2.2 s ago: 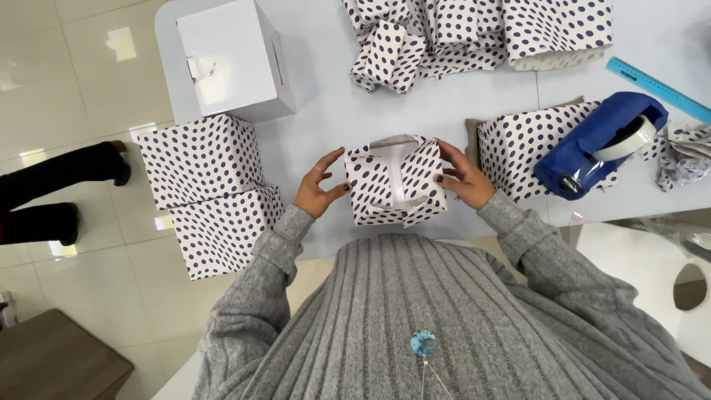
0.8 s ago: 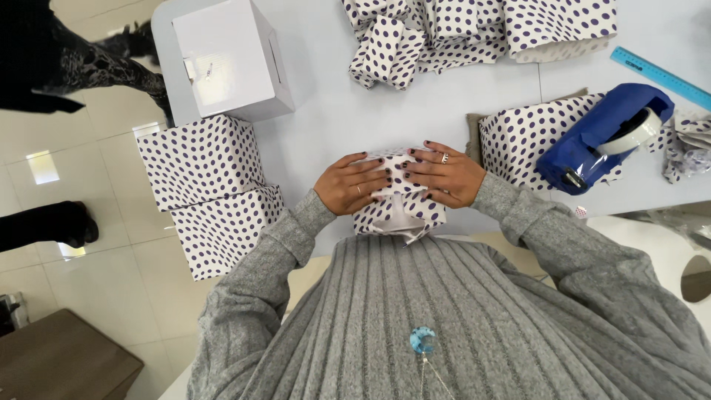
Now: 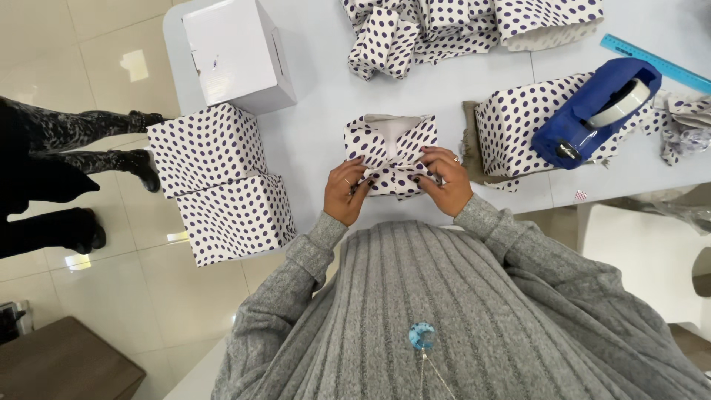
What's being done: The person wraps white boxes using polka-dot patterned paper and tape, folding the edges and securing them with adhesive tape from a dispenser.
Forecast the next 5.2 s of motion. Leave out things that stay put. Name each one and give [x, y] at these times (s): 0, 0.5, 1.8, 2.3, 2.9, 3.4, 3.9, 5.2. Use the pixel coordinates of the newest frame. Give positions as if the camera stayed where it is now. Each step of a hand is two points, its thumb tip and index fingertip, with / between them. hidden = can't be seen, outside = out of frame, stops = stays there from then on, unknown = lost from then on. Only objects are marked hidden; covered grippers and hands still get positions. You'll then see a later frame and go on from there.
left hand: [373, 178]/[367, 182] [374, 168]/[368, 173] [384, 226]/[381, 174] [380, 192]/[386, 182] [381, 187]/[385, 181] [381, 188]/[385, 180] [380, 187]/[384, 179] [374, 167]/[369, 161]
right hand: [415, 176]/[427, 178] [418, 162]/[427, 167] [429, 222]/[411, 166] [414, 185]/[412, 181] [419, 170]/[427, 181] [412, 201]/[416, 175] [416, 191]/[415, 183] [417, 157]/[426, 156]

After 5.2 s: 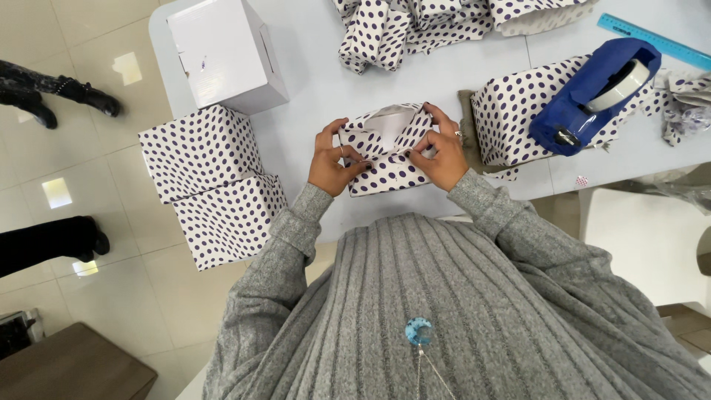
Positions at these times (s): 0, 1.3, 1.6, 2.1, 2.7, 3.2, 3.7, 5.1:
piece of clear tape: hidden hidden hidden hidden hidden hidden [569, 125] [544, 143]
left hand: [367, 164]/[361, 159] [373, 166]/[372, 166] [369, 167]/[376, 166] [390, 188]/[393, 164] [425, 212]/[402, 155] [421, 213]/[399, 155] stops
right hand: [410, 153]/[419, 151] [403, 161]/[404, 162] [406, 160]/[398, 160] [414, 159]/[403, 155] [426, 172]/[419, 157] [573, 132]/[575, 135] [568, 136]/[561, 138] [522, 153]/[539, 149]

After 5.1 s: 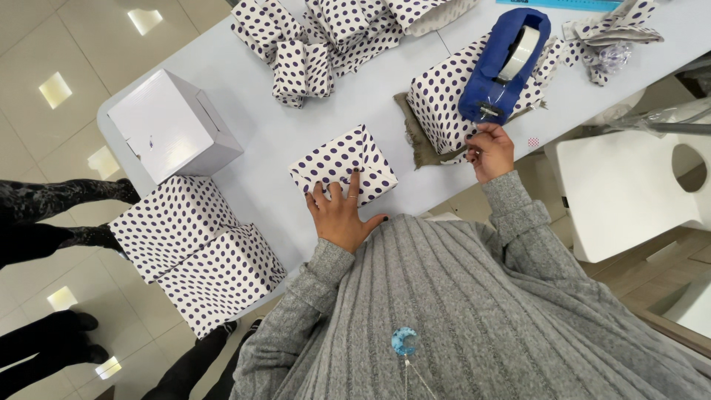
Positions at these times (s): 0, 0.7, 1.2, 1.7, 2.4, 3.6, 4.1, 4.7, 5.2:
polka-dot wrapped box: [343, 169] [343, 169] [344, 169] [341, 172] [336, 177] [343, 175] [350, 197] [315, 217] [196, 228]
piece of clear tape: [480, 122] [481, 119] [485, 121] [430, 131] [344, 178] [350, 182] hidden hidden hidden
left hand: [385, 217]/[353, 171] [386, 216]/[353, 172] [387, 217]/[355, 172] [388, 219]/[348, 175] [371, 216]/[332, 184] [307, 183]/[292, 174] [291, 215]/[311, 210] [318, 263]/[281, 248] [88, 325]/[120, 279]
right hand: [466, 137]/[479, 129] [473, 126]/[486, 121] [488, 118]/[486, 124] [432, 127]/[432, 124] [351, 175]/[346, 174] [392, 138]/[390, 129] [398, 150]/[388, 165] [362, 175]/[344, 173] [240, 162]/[238, 162]

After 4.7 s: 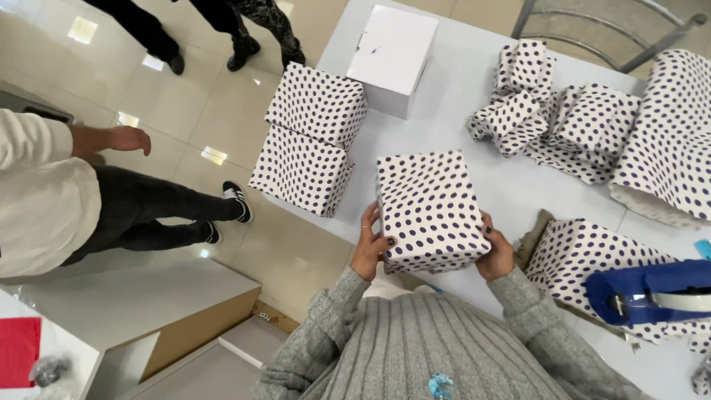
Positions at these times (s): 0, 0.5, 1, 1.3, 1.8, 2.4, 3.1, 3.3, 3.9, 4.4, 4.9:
polka-dot wrapped box: [430, 211] [338, 122] [305, 102] [318, 100] [331, 98] [335, 79] stops
polka-dot wrapping paper sheet: [672, 133] [672, 133] [672, 133] [672, 133] [672, 133] [672, 133] [672, 133] [672, 133] [672, 133] [706, 132] [484, 164]
blue tape dispenser: [650, 293] [650, 293] [650, 293] [650, 293] [650, 293] [650, 293] [596, 279] [601, 281] [659, 280] outside outside
polka-dot wrapped box: [589, 267] [589, 267] [589, 267] [589, 267] [589, 267] [589, 267] [545, 265] [555, 267] [632, 289] [637, 284] [637, 284]
olive green cloth: [531, 239] [531, 239] [531, 239] [531, 239] [531, 239] [531, 239] [607, 294] [618, 297] [710, 261] [643, 225] [643, 225]
left hand: [398, 239]/[378, 200] [235, 99]/[272, 97] [253, 93]/[268, 97] [259, 134]/[265, 139] [135, 170]/[135, 169] [315, 74]/[329, 42] [575, 217]/[553, 213] [566, 218]/[557, 221] [609, 230]/[631, 216] [647, 129]/[653, 131] [514, 259]/[506, 238]
right hand: [485, 226]/[472, 210] [406, 121]/[403, 119] [373, 68]/[370, 70] [362, 76]/[365, 85] [391, 77]/[386, 91] [470, 264]/[462, 263] [573, 316]/[544, 304] [602, 314]/[570, 307] outside/[686, 313] [706, 346]/[687, 332] [541, 230]/[557, 208]

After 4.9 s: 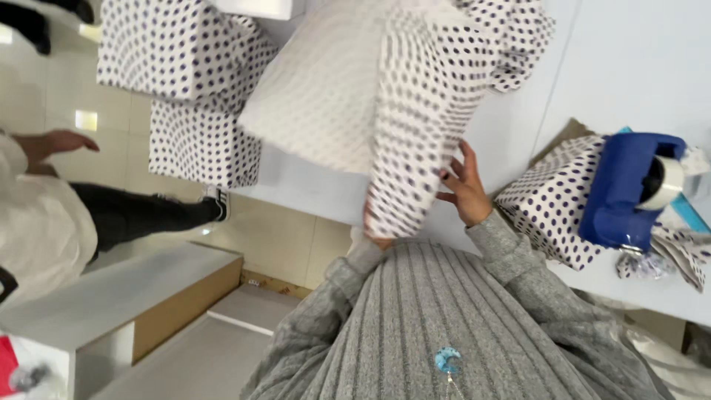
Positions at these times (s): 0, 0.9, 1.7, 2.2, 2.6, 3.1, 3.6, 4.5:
white cardboard box: [261, 8] [261, 8] [261, 8] outside outside [403, 134] [392, 165] [399, 171]
polka-dot wrapping paper sheet: [378, 106] [402, 169] [406, 154] [406, 154] [406, 154] [400, 159] [408, 160] [440, 169]
left hand: [421, 202]/[412, 181] [363, 258]/[351, 237] [278, 21]/outside outside outside [299, 166]/[267, 160] [295, 176]/[291, 174] [368, 193]/[337, 141]
right hand: [438, 168]/[462, 138] [482, 164]/[503, 142] [342, 103]/[354, 82] outside outside [410, 184]/[421, 166] [399, 204]/[426, 186] [499, 158]/[520, 156]

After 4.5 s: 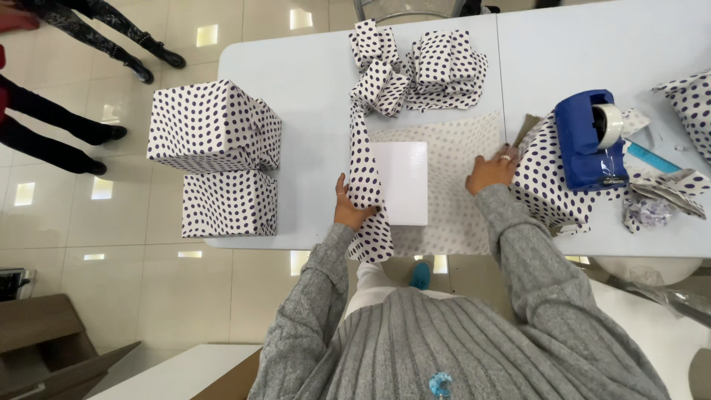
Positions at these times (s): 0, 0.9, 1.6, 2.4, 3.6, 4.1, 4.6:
white cardboard box: [398, 183] [389, 173] [371, 182] [345, 143] stops
polka-dot wrapping paper sheet: [433, 187] [404, 190] [381, 175] [378, 147] [379, 147] [377, 153] [379, 155]
left hand: [377, 208]/[341, 174] [343, 207]/[339, 215] [396, 231]/[401, 239] [310, 228]/[311, 225] [396, 226]/[391, 190] [399, 220]/[394, 191] [392, 219]/[395, 192]
right hand: [477, 156]/[493, 150] [422, 138]/[416, 140] [364, 125]/[359, 125] [453, 229]/[449, 224] [404, 191]/[400, 176] [381, 142]/[378, 126] [376, 114]/[364, 81]

